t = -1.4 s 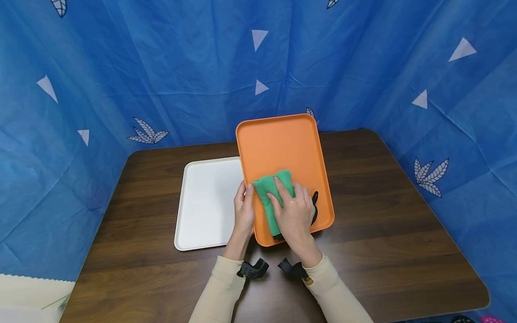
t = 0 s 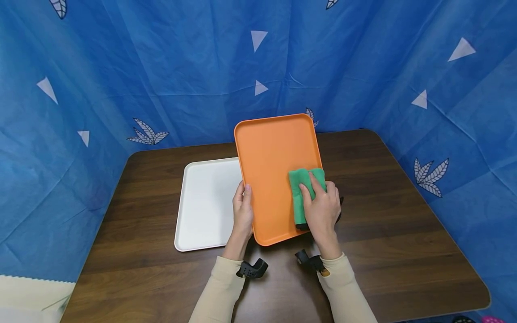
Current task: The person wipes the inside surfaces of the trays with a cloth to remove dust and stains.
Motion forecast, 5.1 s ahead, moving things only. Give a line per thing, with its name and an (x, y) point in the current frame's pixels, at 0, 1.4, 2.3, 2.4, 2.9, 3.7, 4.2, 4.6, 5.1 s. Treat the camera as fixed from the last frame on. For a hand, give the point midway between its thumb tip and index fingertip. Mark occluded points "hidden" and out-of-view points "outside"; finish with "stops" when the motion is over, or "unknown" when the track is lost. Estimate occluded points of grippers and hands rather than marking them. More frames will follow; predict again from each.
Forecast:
green cloth: (309, 196) (274, 208) (277, 208) (280, 207) (296, 203) (309, 201) (298, 205) (285, 210) (272, 218)
right hand: (305, 180) (265, 195) (269, 195) (271, 195) (290, 188) (305, 185) (292, 190) (277, 197) (263, 204)

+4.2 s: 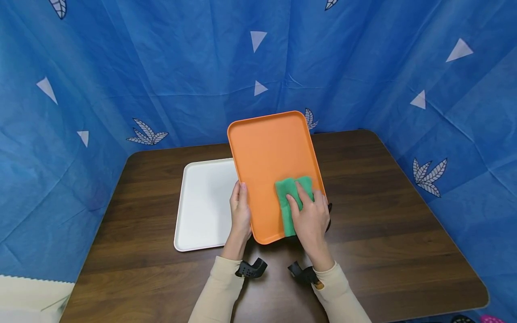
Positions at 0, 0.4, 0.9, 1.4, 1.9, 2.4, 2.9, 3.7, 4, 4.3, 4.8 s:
green cloth: (297, 205) (284, 210) (271, 218) (272, 218) (285, 213) (298, 208) (308, 206) (299, 211) (290, 216) (283, 219) (273, 227)
right hand: (291, 190) (276, 196) (262, 204) (262, 204) (276, 199) (291, 193) (304, 191) (292, 197) (283, 201) (275, 206) (263, 214)

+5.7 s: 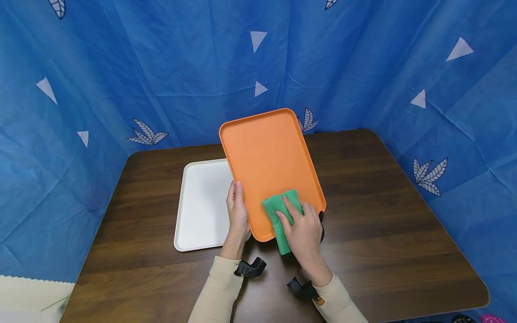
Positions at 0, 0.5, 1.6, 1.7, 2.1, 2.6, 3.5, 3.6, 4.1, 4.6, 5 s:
green cloth: (288, 221) (304, 211) (292, 219) (287, 223) (275, 230) (273, 233) (282, 238) (284, 237) (305, 229) (313, 223) (324, 218)
right hand: (279, 206) (298, 195) (284, 206) (279, 208) (265, 215) (262, 220) (272, 225) (274, 224) (296, 214) (307, 209) (319, 202)

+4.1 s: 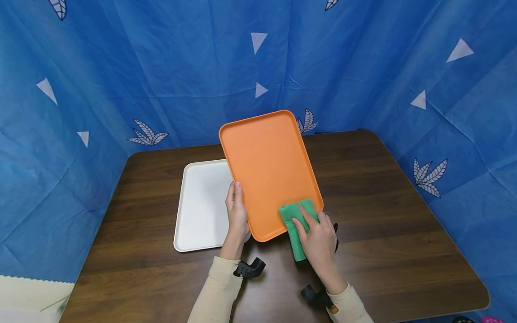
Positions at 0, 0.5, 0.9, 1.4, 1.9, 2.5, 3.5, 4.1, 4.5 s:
orange tray: (271, 173) (271, 174) (271, 174) (280, 180) (292, 186) stops
green cloth: (305, 230) (313, 224) (323, 219) (353, 206) (353, 206) (350, 208) (344, 212) (341, 213) (337, 213)
left hand: (240, 179) (240, 179) (240, 179) (246, 179) (259, 180) (264, 181) (256, 183) (183, 193) (168, 209)
right hand: (296, 215) (307, 209) (319, 203) (352, 191) (353, 191) (349, 193) (343, 197) (338, 198) (334, 198)

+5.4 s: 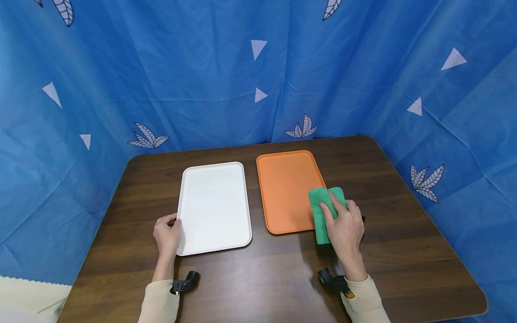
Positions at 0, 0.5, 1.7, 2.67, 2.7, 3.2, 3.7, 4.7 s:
green cloth: (330, 216) (329, 214) (327, 211) (318, 186) (317, 184) (291, 152) (283, 144) (268, 145)
white tray: (213, 206) (217, 203) (222, 199) (250, 176) (250, 177) (256, 178) (260, 178) (265, 180)
left hand: (173, 219) (177, 209) (184, 192) (209, 169) (209, 170) (215, 172) (220, 173) (226, 174)
right hand: (326, 199) (326, 198) (322, 195) (314, 168) (313, 166) (286, 132) (278, 123) (262, 125)

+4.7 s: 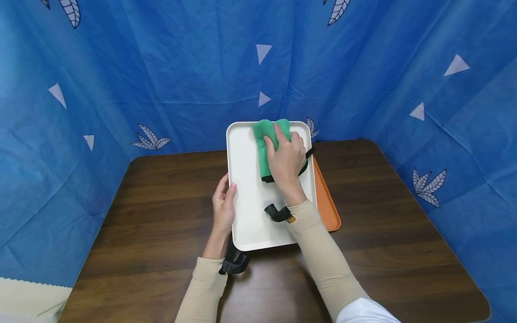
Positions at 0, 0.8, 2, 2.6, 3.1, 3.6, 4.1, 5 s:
green cloth: (275, 149) (252, 155) (265, 155) (280, 155) (289, 156) (286, 158) (273, 160) (250, 169)
right hand: (269, 128) (243, 135) (258, 135) (275, 135) (285, 136) (282, 137) (268, 140) (241, 151)

